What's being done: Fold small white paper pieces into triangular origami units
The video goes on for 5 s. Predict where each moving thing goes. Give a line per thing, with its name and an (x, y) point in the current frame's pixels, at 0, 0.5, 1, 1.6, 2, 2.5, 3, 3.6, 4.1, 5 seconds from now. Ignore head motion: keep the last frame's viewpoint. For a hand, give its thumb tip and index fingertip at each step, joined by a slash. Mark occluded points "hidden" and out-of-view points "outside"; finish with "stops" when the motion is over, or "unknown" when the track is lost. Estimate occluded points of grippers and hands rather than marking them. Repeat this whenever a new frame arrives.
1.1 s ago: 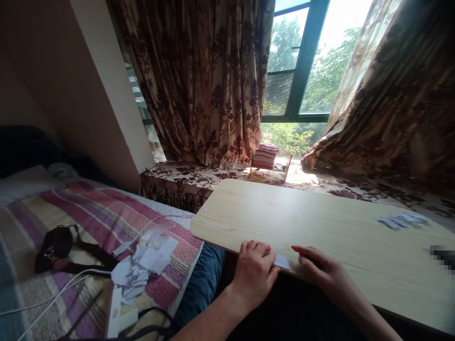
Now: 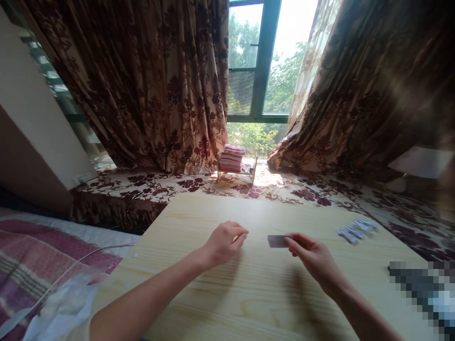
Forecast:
small white paper piece: (278, 242) (297, 236) (267, 229) (266, 238) (264, 240) (263, 241) (264, 240) (266, 240) (269, 241) (269, 241)
left hand: (247, 239)/(252, 243) (265, 229)/(269, 232) (266, 237)/(271, 236) (268, 245)/(271, 252) (263, 230)/(270, 249) (261, 231)/(270, 248) (265, 230)/(272, 248) (268, 239)/(275, 250) (269, 240)/(272, 255) (270, 243)/(276, 251)
right hand: (284, 241)/(281, 243) (305, 237)/(299, 238) (273, 225)/(271, 228) (273, 242)/(266, 234) (274, 243)/(264, 233) (273, 244)/(264, 235) (274, 241)/(264, 231) (272, 242)/(270, 243) (274, 240)/(273, 246) (273, 241)/(275, 246)

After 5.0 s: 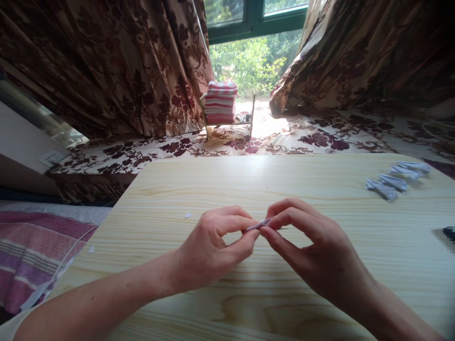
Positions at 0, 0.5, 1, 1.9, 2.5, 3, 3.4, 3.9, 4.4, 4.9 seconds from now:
small white paper piece: (259, 225) (260, 226) (260, 229) (256, 223) (255, 219) (233, 200) (261, 220) (262, 219) (260, 222) (256, 230)
left hand: (259, 231)/(270, 240) (254, 228)/(266, 239) (257, 227)/(258, 244) (253, 231)/(242, 245) (253, 226)/(253, 237) (230, 206)/(230, 214) (255, 226)/(251, 237) (251, 225)/(247, 235) (254, 236)/(249, 239) (250, 236)/(248, 248)
right hand: (265, 226)/(269, 235) (265, 224)/(267, 234) (261, 232)/(266, 241) (258, 233)/(266, 248) (255, 227)/(261, 242) (282, 205)/(280, 210) (259, 228)/(271, 244) (262, 226)/(277, 244) (260, 229)/(267, 245) (261, 237)/(269, 251)

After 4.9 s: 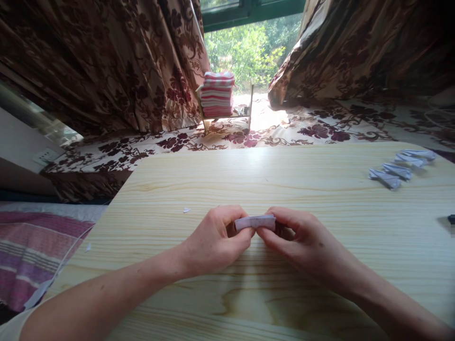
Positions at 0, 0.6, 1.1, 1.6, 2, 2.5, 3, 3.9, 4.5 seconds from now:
small white paper piece: (255, 223) (251, 218) (258, 227) (257, 241) (256, 238) (256, 235) (259, 248) (258, 216) (262, 222)
left hand: (249, 229)/(247, 241) (252, 226)/(241, 239) (254, 224)/(256, 239) (253, 233)/(252, 249) (251, 230)/(246, 243) (245, 228)/(247, 239) (250, 235)/(244, 255) (251, 224)/(255, 234) (256, 228)/(256, 244)
right hand: (261, 230)/(270, 244) (257, 221)/(260, 231) (262, 223)/(268, 240) (262, 235)/(267, 253) (261, 231)/(272, 250) (262, 229)/(276, 249) (266, 235)/(280, 258) (266, 224)/(266, 242) (265, 230)/(277, 253)

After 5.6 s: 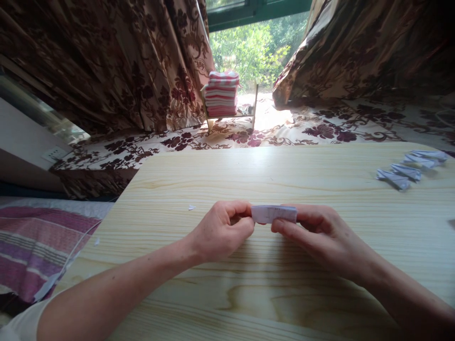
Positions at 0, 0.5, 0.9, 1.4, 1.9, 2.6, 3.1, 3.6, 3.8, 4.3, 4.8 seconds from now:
small white paper piece: (273, 214) (241, 196) (265, 213) (265, 212) (270, 207) (266, 209) (266, 209) (268, 205) (274, 201) (266, 209) (268, 218)
left hand: (257, 224)/(266, 231) (242, 205)/(243, 214) (257, 222)/(263, 229) (256, 222)/(263, 229) (256, 223)/(260, 225) (257, 218)/(258, 229) (257, 219)/(256, 230) (256, 218)/(262, 221) (251, 215)/(258, 219) (257, 217)/(252, 227) (262, 226)/(253, 239)
right hand: (272, 223)/(275, 240) (292, 201)/(294, 215) (272, 212)/(283, 231) (273, 210)/(285, 230) (277, 208)/(287, 226) (274, 210)/(284, 229) (274, 209)/(283, 226) (275, 209)/(284, 224) (279, 205)/(287, 220) (275, 211)/(284, 228) (269, 225)/(273, 241)

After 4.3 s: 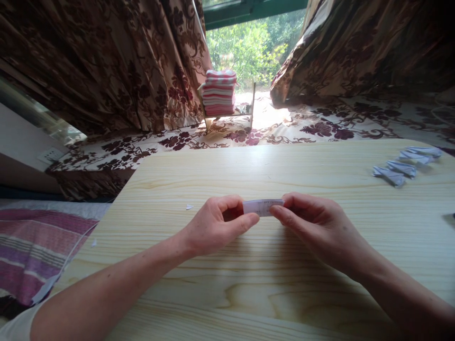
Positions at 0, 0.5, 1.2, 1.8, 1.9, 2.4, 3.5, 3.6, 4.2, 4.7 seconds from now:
small white paper piece: (262, 207) (264, 216) (263, 222) (260, 231) (261, 230) (260, 226) (256, 221) (254, 223) (288, 207) (282, 202)
left hand: (254, 216)/(248, 226) (258, 224)/(249, 238) (258, 221)/(254, 235) (257, 225)/(251, 242) (256, 225)/(252, 242) (252, 219)/(252, 230) (253, 211)/(259, 227) (253, 212)/(257, 230) (290, 212)/(285, 201) (292, 204)/(274, 206)
right hand: (270, 209)/(280, 226) (265, 224)/(269, 239) (267, 218)/(267, 231) (266, 224)/(271, 241) (267, 223)/(273, 240) (269, 219)/(279, 240) (275, 218)/(253, 211) (275, 218)/(253, 213) (297, 201)/(282, 190) (288, 204)/(282, 183)

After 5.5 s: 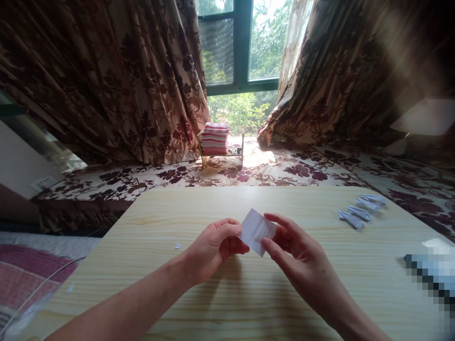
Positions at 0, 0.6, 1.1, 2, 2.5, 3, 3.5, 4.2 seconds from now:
small white paper piece: (257, 232) (254, 228) (254, 228) (254, 231) (257, 231) (262, 232) (265, 233) (272, 250)
left hand: (245, 229)/(243, 233) (241, 227)/(242, 230) (241, 227)/(242, 230) (244, 226)/(239, 233) (246, 229)/(241, 236) (238, 211)/(243, 206) (255, 237)/(259, 209) (271, 253)/(271, 261)
right hand: (264, 239)/(263, 218) (264, 238)/(269, 222) (264, 237)/(271, 223) (263, 234)/(269, 233) (262, 236)/(267, 246) (269, 233)/(266, 241) (278, 228)/(273, 236) (284, 220)/(279, 221)

